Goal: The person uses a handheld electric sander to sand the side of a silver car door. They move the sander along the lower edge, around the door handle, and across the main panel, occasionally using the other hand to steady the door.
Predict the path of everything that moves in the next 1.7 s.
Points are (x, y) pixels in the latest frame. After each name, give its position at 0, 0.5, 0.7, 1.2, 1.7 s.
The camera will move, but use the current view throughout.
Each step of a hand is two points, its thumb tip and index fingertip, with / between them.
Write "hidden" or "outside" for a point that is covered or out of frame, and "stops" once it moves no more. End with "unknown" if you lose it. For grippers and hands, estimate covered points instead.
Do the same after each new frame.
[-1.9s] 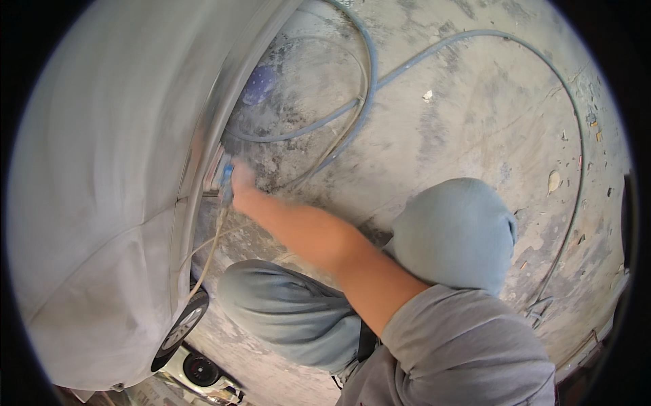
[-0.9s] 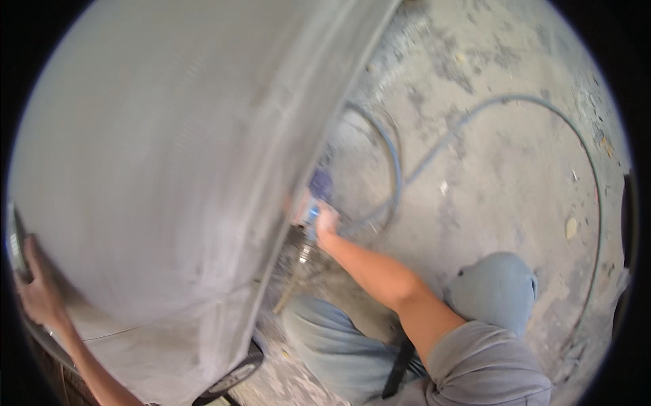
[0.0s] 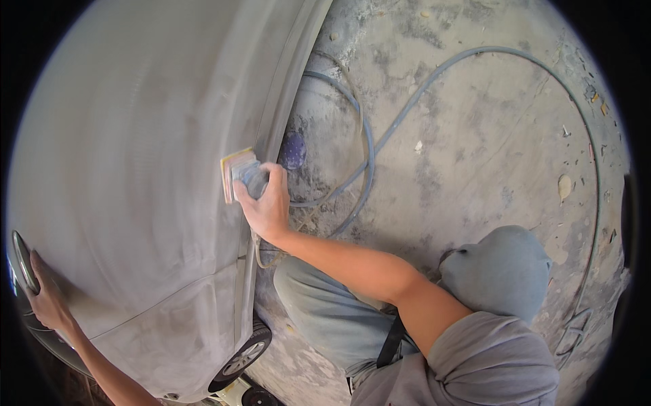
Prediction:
handheld sander with rectangular pad: (245, 176) (247, 167) (250, 136) (283, 25) outside
left hand: (35, 257)/(26, 274) (38, 258)/(32, 275) (38, 258)/(30, 275) (38, 263)/(38, 281) (36, 260)/(41, 283)
right hand: (237, 181)/(263, 163) (239, 164)/(264, 152) (242, 139)/(270, 128) (282, 19)/(307, 21) outside

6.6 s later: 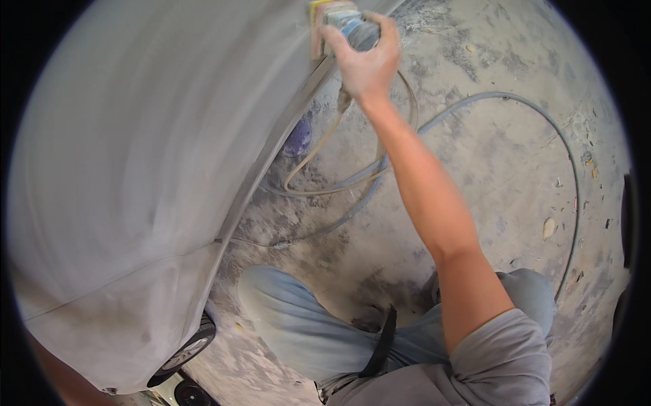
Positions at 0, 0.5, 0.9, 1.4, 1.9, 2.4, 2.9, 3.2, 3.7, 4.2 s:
handheld sander with rectangular pad: (343, 29) (334, 1) (223, 150) (310, 16) outside (231, 78) outside outside outside (166, 85)
right hand: (322, 32)/(364, 18) outside (222, 180)/(219, 144) (297, 36)/(328, 9) outside (226, 113)/(245, 68) outside outside outside (160, 122)/(191, 55)

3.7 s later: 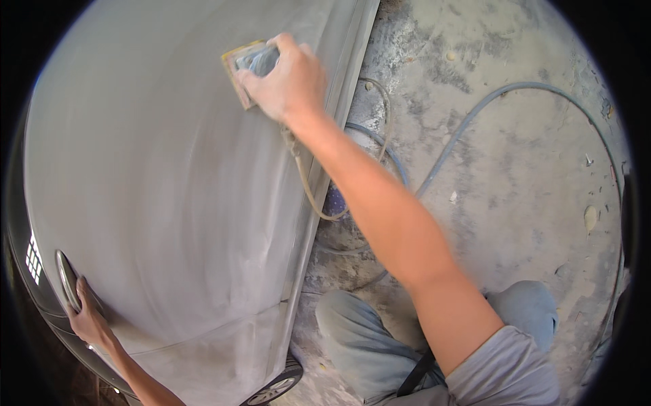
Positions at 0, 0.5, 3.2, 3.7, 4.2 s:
handheld sander with rectangular pad: (252, 68) (210, 227) (218, 307) (204, 100) (160, 182)
right hand: (246, 77)/(273, 49) (216, 245)/(215, 211) (230, 313)/(209, 308) (202, 119)/(213, 76) (174, 199)/(148, 160)

